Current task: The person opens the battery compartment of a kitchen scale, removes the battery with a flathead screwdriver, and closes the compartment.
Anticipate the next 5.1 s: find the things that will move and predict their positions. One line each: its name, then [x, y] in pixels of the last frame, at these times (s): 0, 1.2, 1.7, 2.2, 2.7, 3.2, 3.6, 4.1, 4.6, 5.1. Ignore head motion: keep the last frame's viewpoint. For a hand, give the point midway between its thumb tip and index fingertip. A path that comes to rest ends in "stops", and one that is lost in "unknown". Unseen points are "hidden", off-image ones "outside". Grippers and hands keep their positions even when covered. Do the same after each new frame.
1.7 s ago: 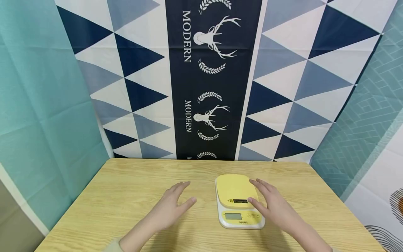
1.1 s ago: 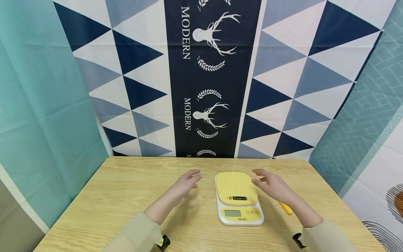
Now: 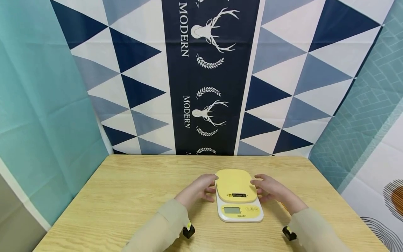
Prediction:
yellow and white kitchen scale: [239, 195] [238, 194] [238, 194] [235, 194] [233, 190] [228, 185] [225, 184] [218, 181] [216, 179] [213, 176]
left hand: [223, 178] [224, 180] [225, 181] [221, 179] [218, 174] [214, 169] [209, 168] [203, 167] [200, 169] [195, 172]
right hand: [260, 179] [260, 183] [260, 183] [259, 181] [257, 177] [253, 171] [250, 168] [247, 168] [245, 171] [242, 175]

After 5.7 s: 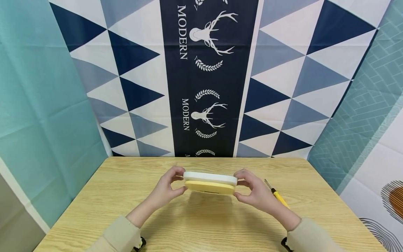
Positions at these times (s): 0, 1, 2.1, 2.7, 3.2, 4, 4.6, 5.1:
yellow and white kitchen scale: [210, 183] [210, 195] [209, 204] stops
small white battery cover: hidden [200, 190] [199, 202] stops
left hand: [193, 181] [193, 197] [193, 209] [195, 208] [198, 212] [197, 212] [198, 187] [197, 169]
right hand: [239, 188] [242, 202] [239, 211] [237, 209] [237, 210] [238, 211] [241, 204] [242, 202]

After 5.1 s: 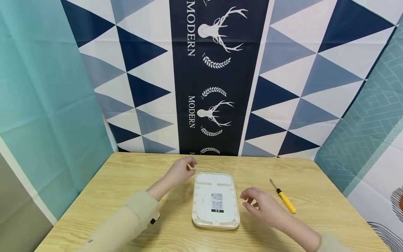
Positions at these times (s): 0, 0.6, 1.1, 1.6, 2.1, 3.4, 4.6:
yellow and white kitchen scale: [215, 200] [215, 200] [216, 200] [216, 200] [216, 200] [217, 195] [214, 189]
small white battery cover: [207, 202] [207, 202] [207, 202] [207, 202] [207, 201] [209, 197] [210, 194]
left hand: [202, 168] [202, 170] [204, 172] [208, 173] [208, 174] [201, 171] [191, 172]
right hand: [248, 201] [251, 209] [247, 214] [244, 214] [244, 214] [249, 203] [249, 188]

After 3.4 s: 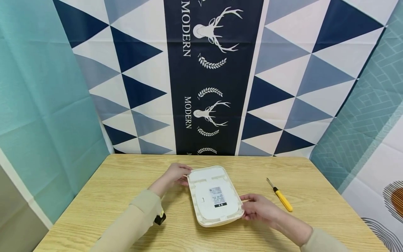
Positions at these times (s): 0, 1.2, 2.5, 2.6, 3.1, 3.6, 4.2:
yellow and white kitchen scale: [215, 196] [212, 190] [207, 193] [207, 193] [208, 199] stops
small white battery cover: [207, 198] [207, 194] [212, 199] [212, 200] [214, 205] [217, 208] [217, 207]
left hand: [199, 171] [188, 173] [182, 192] [183, 194] [185, 202] [188, 210] [188, 212]
right hand: [246, 203] [246, 188] [243, 180] [243, 181] [241, 183] stops

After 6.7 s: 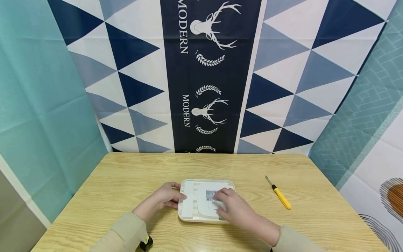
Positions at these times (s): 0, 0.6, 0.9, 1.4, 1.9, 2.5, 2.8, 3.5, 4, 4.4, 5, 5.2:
small white battery cover: [215, 206] [214, 207] [215, 208] [215, 208] [214, 208] [216, 208] [218, 206] [220, 200] [224, 195] hidden hidden hidden
right hand: [222, 205] [220, 208] [222, 209] [223, 208] [222, 208] [223, 208] [224, 205] [228, 199] [234, 193] [240, 187] [249, 180] [251, 180]

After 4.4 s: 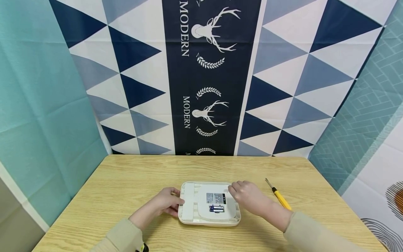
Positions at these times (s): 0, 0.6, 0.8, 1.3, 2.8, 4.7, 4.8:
right hand: [240, 188] [249, 181] [251, 181] [256, 181] [258, 182] [284, 191] [284, 191]

